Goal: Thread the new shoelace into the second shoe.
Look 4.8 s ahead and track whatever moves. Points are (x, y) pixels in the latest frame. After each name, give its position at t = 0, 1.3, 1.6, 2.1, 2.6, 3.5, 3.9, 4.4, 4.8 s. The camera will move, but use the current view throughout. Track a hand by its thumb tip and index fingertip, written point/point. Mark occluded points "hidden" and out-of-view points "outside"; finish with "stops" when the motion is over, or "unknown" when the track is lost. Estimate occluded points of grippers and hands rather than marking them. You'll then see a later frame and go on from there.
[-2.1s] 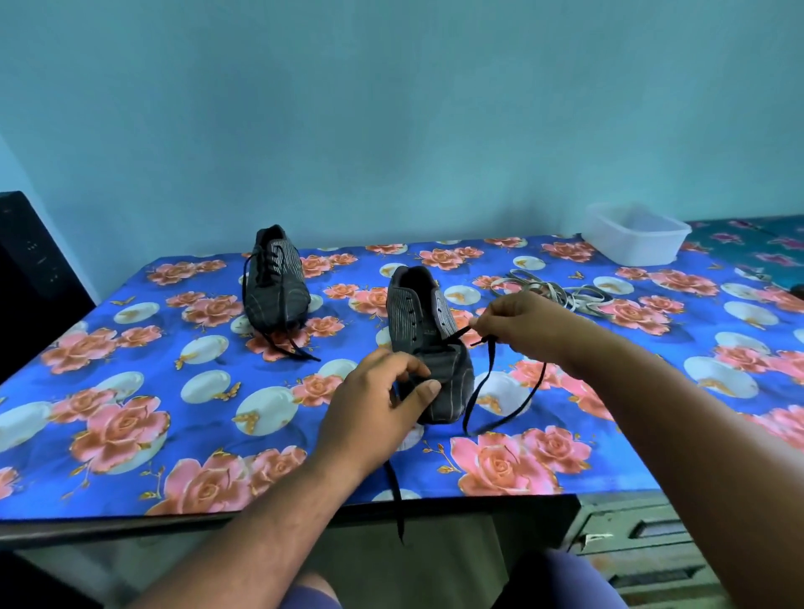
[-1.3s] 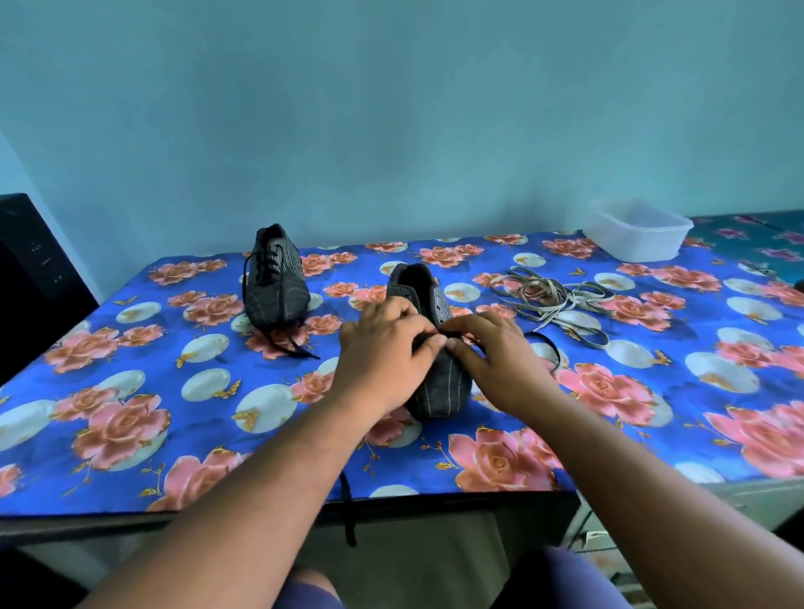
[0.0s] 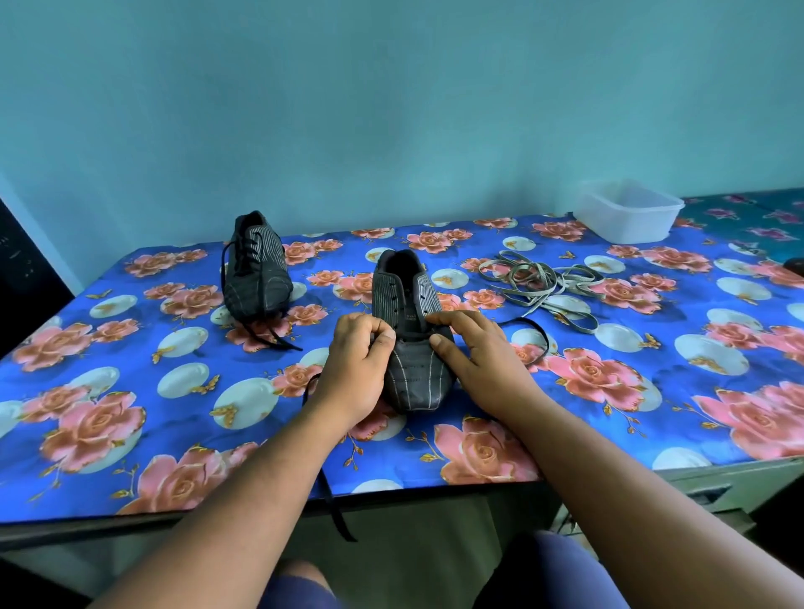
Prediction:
black shoelace: (412, 337) (419, 334) (422, 333) (458, 333) (392, 297) (385, 303) (385, 303) (388, 299) (397, 293)
black shoe with white stripes: (411, 333) (412, 332) (412, 332) (413, 333) (397, 305) stops
left hand: (389, 335)/(392, 342) (367, 337)/(364, 340) (381, 336)/(379, 329) (411, 305)/(379, 283) (381, 282)/(376, 273) (378, 297)/(379, 289) (377, 297)/(380, 287) (379, 297)/(381, 288) (386, 268)/(388, 277)
right hand: (436, 337)/(430, 316) (520, 359)/(514, 359) (518, 336)/(513, 334) (468, 313)/(469, 316) (393, 293)/(398, 296) (391, 298)/(388, 297) (384, 297)/(384, 294) (396, 283)/(399, 288) (411, 268)/(412, 272)

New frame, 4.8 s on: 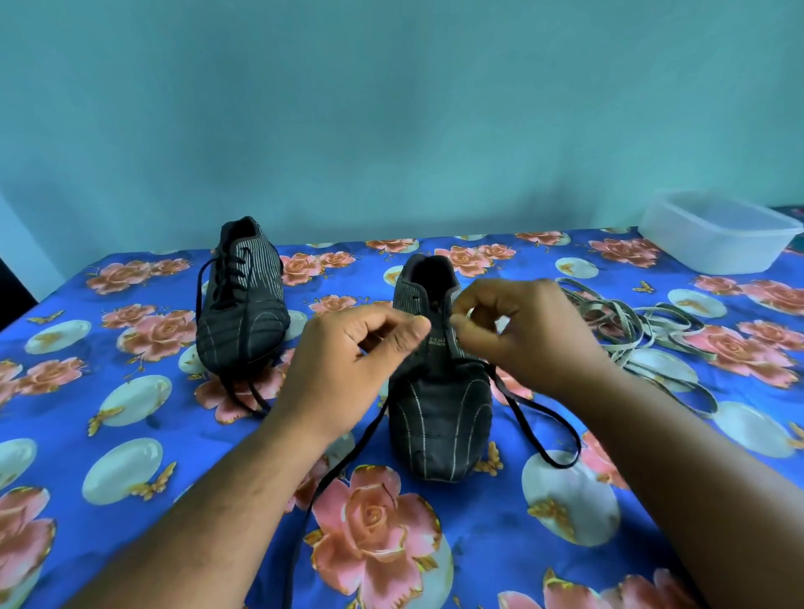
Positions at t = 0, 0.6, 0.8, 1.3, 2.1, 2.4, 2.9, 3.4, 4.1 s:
black shoelace: (437, 358) (424, 342) (424, 345) (438, 358) (420, 357) (419, 358) (429, 363) (404, 344) (405, 343)
left hand: (424, 323)/(425, 334) (416, 315)/(420, 316) (417, 316)/(418, 317) (432, 355)/(410, 307) (408, 347)/(411, 345) (369, 323)/(377, 327) (410, 344)/(400, 348) (250, 255)/(240, 260) (319, 282)/(310, 300)
right hand: (456, 318)/(458, 325) (422, 329)/(420, 337) (427, 322)/(429, 326) (436, 356)/(444, 359) (427, 345)/(425, 349) (445, 335)/(435, 337) (450, 330)/(435, 314) stops

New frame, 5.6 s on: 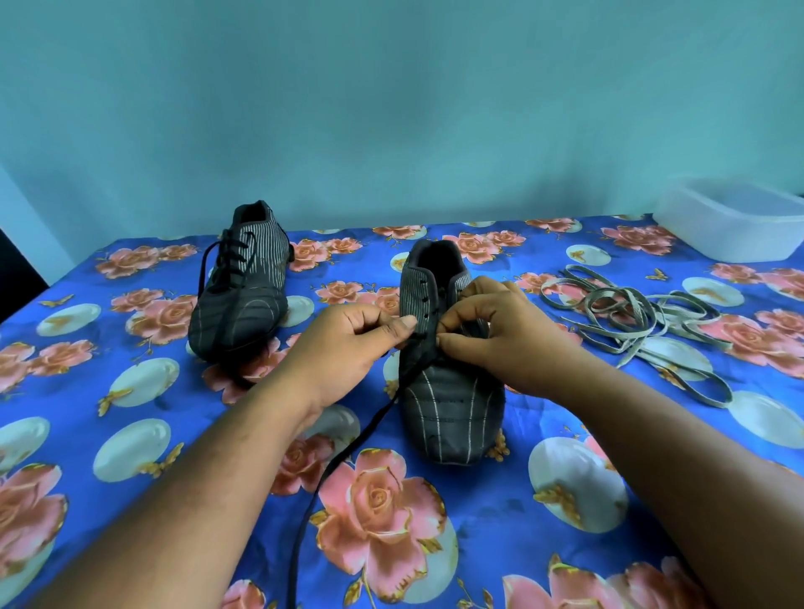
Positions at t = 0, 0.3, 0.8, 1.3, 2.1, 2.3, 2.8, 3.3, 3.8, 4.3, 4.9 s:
black shoelace: (425, 352) (423, 347) (424, 350) (421, 353) (395, 394) (426, 366) (448, 338) (503, 279) (487, 306) (469, 306) (456, 314)
left hand: (413, 317)/(407, 346) (410, 333)/(401, 331) (422, 325)/(402, 358) (391, 322)/(391, 324) (434, 357)/(389, 376) (425, 363)/(398, 385) (434, 328)/(450, 330) (449, 334)/(444, 345) (445, 330)/(441, 342) (440, 330)/(431, 336) (463, 320)/(464, 320)
right hand: (433, 340)/(441, 345) (431, 337)/(429, 338) (426, 336)/(426, 334) (434, 343)/(438, 344) (463, 309)/(453, 302) (438, 363)/(431, 334) (445, 323)/(439, 326) (559, 216)/(543, 237) (555, 260)/(541, 233) (493, 291)/(496, 313) (451, 318)/(457, 327)

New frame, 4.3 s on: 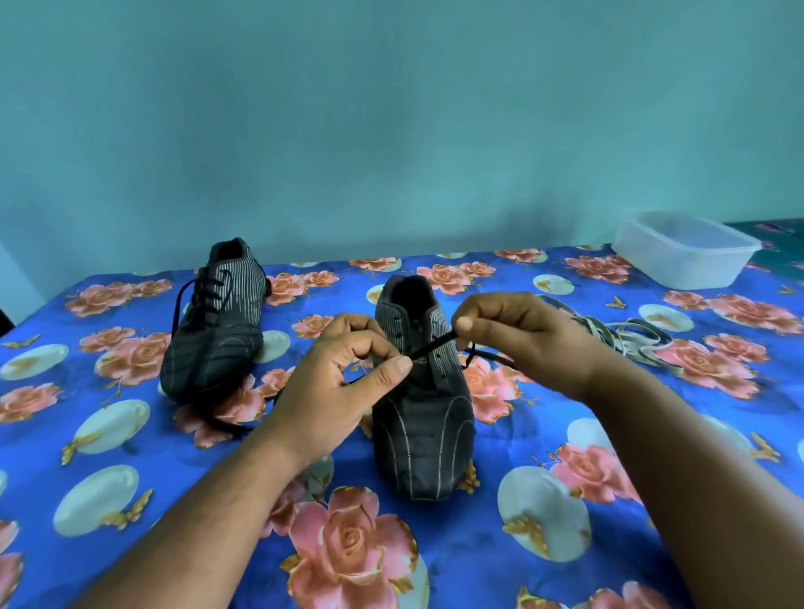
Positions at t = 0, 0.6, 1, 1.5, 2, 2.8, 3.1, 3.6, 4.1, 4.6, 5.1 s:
black shoelace: (436, 343) (421, 352) (404, 314) (419, 347) (421, 344) (430, 349) (433, 353) (434, 363) (427, 369) (431, 378) (440, 380)
left hand: (409, 366)/(401, 372) (427, 359)/(430, 357) (357, 323)/(355, 339) (420, 343)/(427, 341) (399, 333)/(388, 310) (435, 348)/(435, 340) (433, 355)/(436, 347) (427, 360)/(420, 367) (427, 373)/(409, 385) (434, 381)/(428, 392) (430, 376)/(429, 386)
right hand: (457, 328)/(461, 349) (418, 356)/(423, 364) (464, 294)/(468, 315) (425, 346)/(433, 359) (445, 343)/(449, 349) (434, 350)/(442, 348) (436, 354)/(446, 353) (437, 340)/(451, 351) (430, 354)/(450, 348) (434, 339)/(451, 349) (457, 380)/(450, 365)

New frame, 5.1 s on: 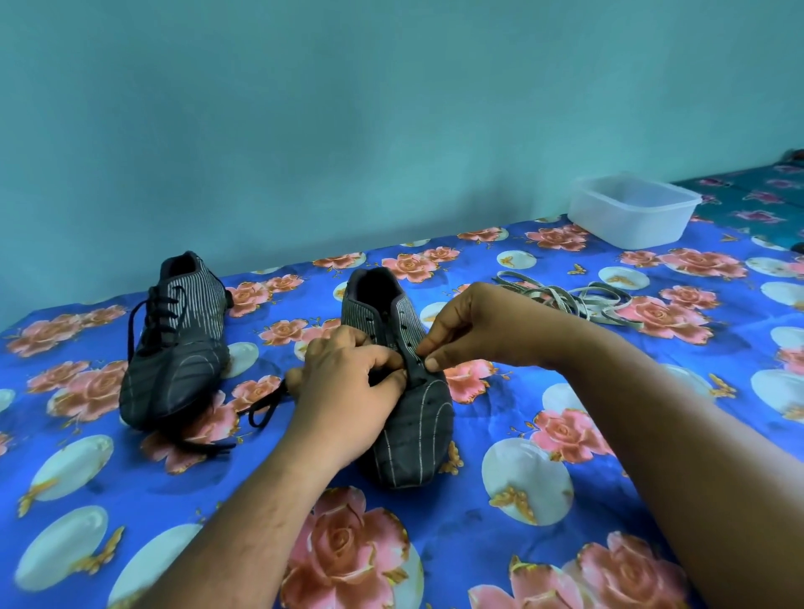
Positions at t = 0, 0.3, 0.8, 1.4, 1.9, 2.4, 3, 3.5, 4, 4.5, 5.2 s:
black shoelace: (413, 368) (416, 366) (415, 366) (439, 339) (432, 337) (421, 360) stops
left hand: (403, 365)/(402, 375) (412, 362)/(412, 370) (410, 362)/(415, 370) (396, 413)/(374, 320) (393, 411)/(364, 313) (374, 380)/(352, 350) (360, 356)/(346, 386) (342, 365)/(342, 378) (365, 369)/(348, 383) (391, 355)/(394, 356) (405, 359)/(402, 377)
right hand: (430, 365)/(422, 351) (429, 366)/(421, 353) (424, 362)/(421, 354) (502, 272)/(505, 272) (451, 310)/(458, 311) (436, 358)/(429, 340) (433, 359)/(435, 354) (468, 319)/(470, 323) (434, 353)/(437, 349) (433, 363)/(429, 349) (412, 331)/(446, 366)

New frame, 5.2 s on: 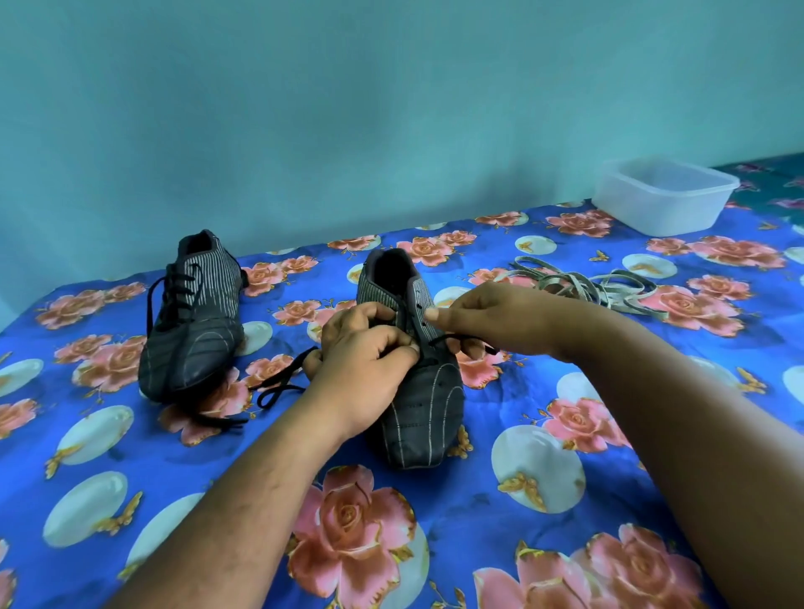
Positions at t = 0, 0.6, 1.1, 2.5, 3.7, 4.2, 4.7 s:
black shoelace: (433, 342) (422, 345) (427, 351) (412, 360) (434, 345) (447, 338) (403, 329)
left hand: (417, 341)/(413, 360) (419, 347)/(419, 363) (417, 347)/(415, 351) (367, 345)/(357, 373) (352, 322)/(343, 328) (408, 335)/(364, 296) (392, 327)/(370, 300)
right hand: (425, 314)/(459, 351) (421, 339)/(451, 354) (438, 347)/(439, 345) (440, 331)/(445, 338) (481, 317)/(486, 310) (515, 299)/(496, 297) (411, 318)/(413, 325)

